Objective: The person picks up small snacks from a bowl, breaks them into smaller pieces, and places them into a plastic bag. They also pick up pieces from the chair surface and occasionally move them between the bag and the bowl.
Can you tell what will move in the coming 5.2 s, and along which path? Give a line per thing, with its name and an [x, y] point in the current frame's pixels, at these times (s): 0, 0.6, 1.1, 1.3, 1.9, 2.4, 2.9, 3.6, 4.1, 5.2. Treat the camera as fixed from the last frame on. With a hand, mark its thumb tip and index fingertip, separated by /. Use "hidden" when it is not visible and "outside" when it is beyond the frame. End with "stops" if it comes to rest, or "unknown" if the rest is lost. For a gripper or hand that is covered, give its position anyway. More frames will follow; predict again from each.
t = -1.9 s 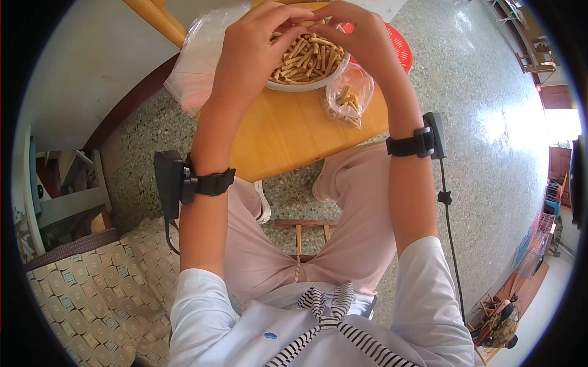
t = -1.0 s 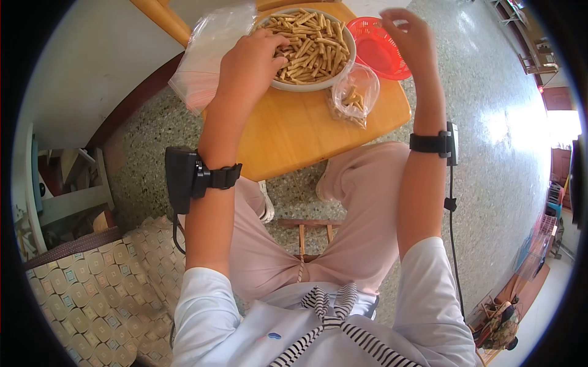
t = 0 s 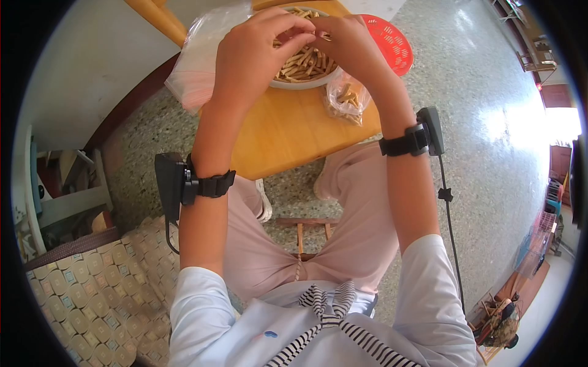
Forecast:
tan snack stick: [320, 35] [310, 12] [303, 10] [317, 9] hidden hidden hidden hidden hidden hidden
tan snack stick: hidden hidden hidden hidden hidden hidden hidden [320, 37] [307, 31] [320, 42]
left hand: [312, 43]/[309, 29] [293, 23]/[291, 10] [292, 24]/[290, 10] [300, 23]/[297, 14] [310, 52]/[310, 41] [290, 63]/[290, 48] [294, 59]/[293, 50] [321, 46]/[319, 30] [305, 42]/[295, 30] [310, 53]/[306, 41]
right hand: [304, 42]/[305, 34] [313, 21]/[309, 8] [310, 16]/[306, 5] [333, 12]/[325, 16] [338, 16]/[337, 17] [319, 54]/[312, 44] [314, 49]/[312, 42] [311, 51]/[308, 40] [313, 38]/[308, 26] [328, 42]/[323, 34]

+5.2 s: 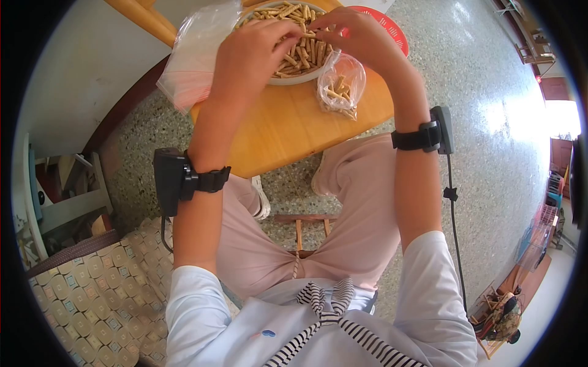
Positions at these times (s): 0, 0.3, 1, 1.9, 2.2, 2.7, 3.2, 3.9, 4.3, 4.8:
tan snack stick: hidden hidden [291, 30] [300, 17] hidden hidden hidden hidden hidden hidden
tan snack stick: hidden hidden hidden hidden hidden hidden [293, 38] [289, 30] [298, 26] hidden
left hand: [299, 46]/[294, 35] [282, 62]/[282, 51] [300, 40]/[292, 32] [297, 30]/[292, 18] [339, 64]/[339, 52] [274, 61]/[279, 50] [284, 42]/[287, 29] [296, 45]/[289, 26] [297, 36]/[298, 25] [340, 83]/[342, 70]
right hand: [318, 35]/[313, 27] [305, 54]/[298, 46] [300, 35]/[300, 26] [301, 22]/[303, 12] [316, 13]/[317, 7] [313, 46]/[307, 35] [301, 52]/[299, 37] [297, 33]/[295, 23] [309, 32]/[311, 27] [334, 41]/[341, 38]

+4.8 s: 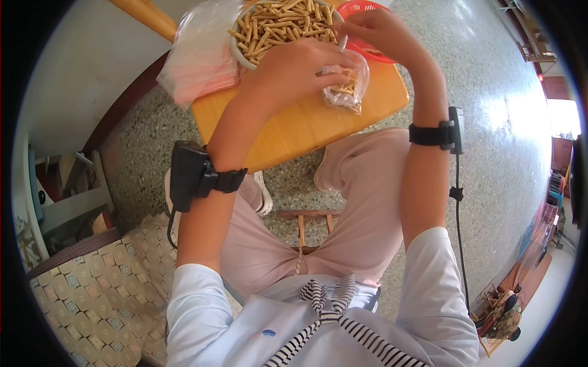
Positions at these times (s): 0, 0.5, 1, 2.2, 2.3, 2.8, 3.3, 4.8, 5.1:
small clear plastic bag of snack sticks: [347, 85] [344, 79] [339, 70] [346, 74] stops
left hand: [345, 76]/[346, 63] [333, 71]/[330, 40] [304, 44]/[295, 24] [294, 29]/[284, 24] [289, 26]/[281, 20] [290, 32]/[287, 20] [295, 16]/[288, 9] [283, 51]/[290, 35] [284, 49]/[290, 37]
right hand: [338, 34]/[345, 31] [336, 52]/[340, 52] [345, 29]/[333, 27] [303, 32]/[304, 28] [309, 29]/[312, 24] [291, 21]/[293, 11] [309, 20]/[311, 11] [310, 29]/[309, 23] [303, 38]/[300, 29]

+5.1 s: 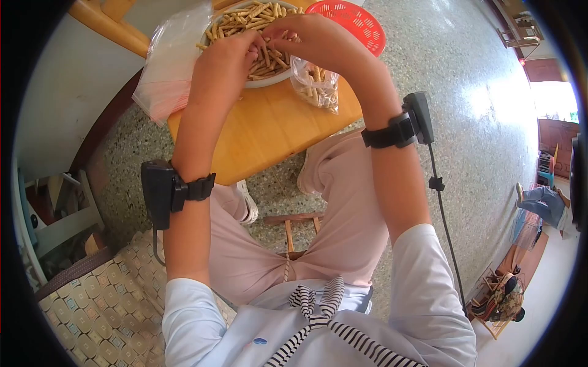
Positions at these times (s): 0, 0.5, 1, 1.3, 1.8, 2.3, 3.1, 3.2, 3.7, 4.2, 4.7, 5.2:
left hand: [251, 57]/[256, 45] [257, 37]/[263, 17] [273, 25]/[277, 8] [275, 14]/outside [269, 32]/[265, 22] [260, 17]/[255, 7] [283, 41]/[286, 27] [258, 47]/[263, 28] [256, 56]/[253, 45] [276, 64]/[275, 53] [264, 27]/[264, 15] [270, 28]/[265, 20]
right hand: [269, 44]/[267, 35] [267, 45]/[266, 25] [279, 30]/[274, 19] [273, 37]/[269, 25] [280, 9]/outside [286, 16]/[286, 6] [311, 19]/[309, 18] [306, 18]/[302, 16] [290, 26]/[289, 19] [289, 35]/[285, 30] [281, 38]/[274, 24] [278, 27]/[278, 19]

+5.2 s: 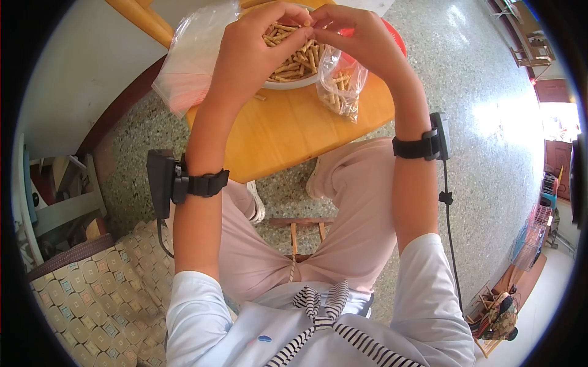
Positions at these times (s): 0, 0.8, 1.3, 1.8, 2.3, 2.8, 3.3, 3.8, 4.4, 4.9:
tan snack stick: [311, 25] [292, 33] [323, 18] hidden hidden hidden hidden hidden hidden hidden
tan snack stick: hidden hidden hidden hidden hidden [314, 30] [330, 38] [292, 32] hidden hidden
left hand: [306, 34]/[301, 26] [306, 39]/[297, 26] [306, 29]/[300, 21] [301, 40]/[309, 29] [298, 60]/[299, 51] [305, 37]/[302, 28] [318, 47]/[320, 35] [297, 39]/[290, 27] [324, 50]/[323, 38] [299, 67]/[311, 55]
right hand: [312, 34]/[312, 26] [300, 35]/[304, 26] [336, 28]/[339, 26] [341, 8]/[343, 14] [328, 18]/[334, 19] [307, 46]/[304, 33] [307, 44]/[309, 36] [305, 36]/[301, 25] [335, 23]/[330, 20] [327, 21]/[323, 15]

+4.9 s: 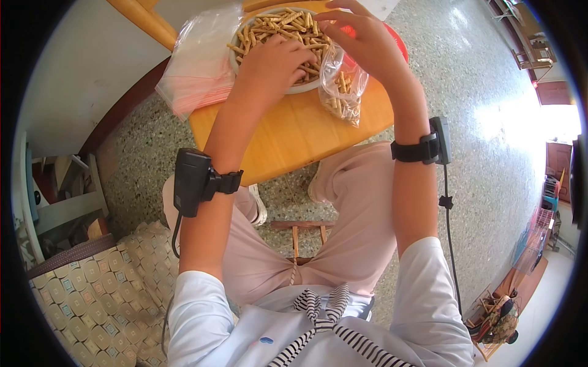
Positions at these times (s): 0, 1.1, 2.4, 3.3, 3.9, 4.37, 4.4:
tan snack stick: hidden [305, 23] [306, 11] outside hidden hidden hidden
left hand: [302, 72]/[313, 60] [303, 34]/[300, 24] [296, 20]/[291, 13] [300, 4]/outside [331, 50]/[338, 32] [274, 75]/[281, 59] [275, 74]/[282, 59]
right hand: [329, 26]/[325, 20] [308, 30]/[301, 15] [313, 12]/[311, 1] [298, 9]/[297, 2] outside [295, 42]/[294, 36] [295, 47]/[292, 39]

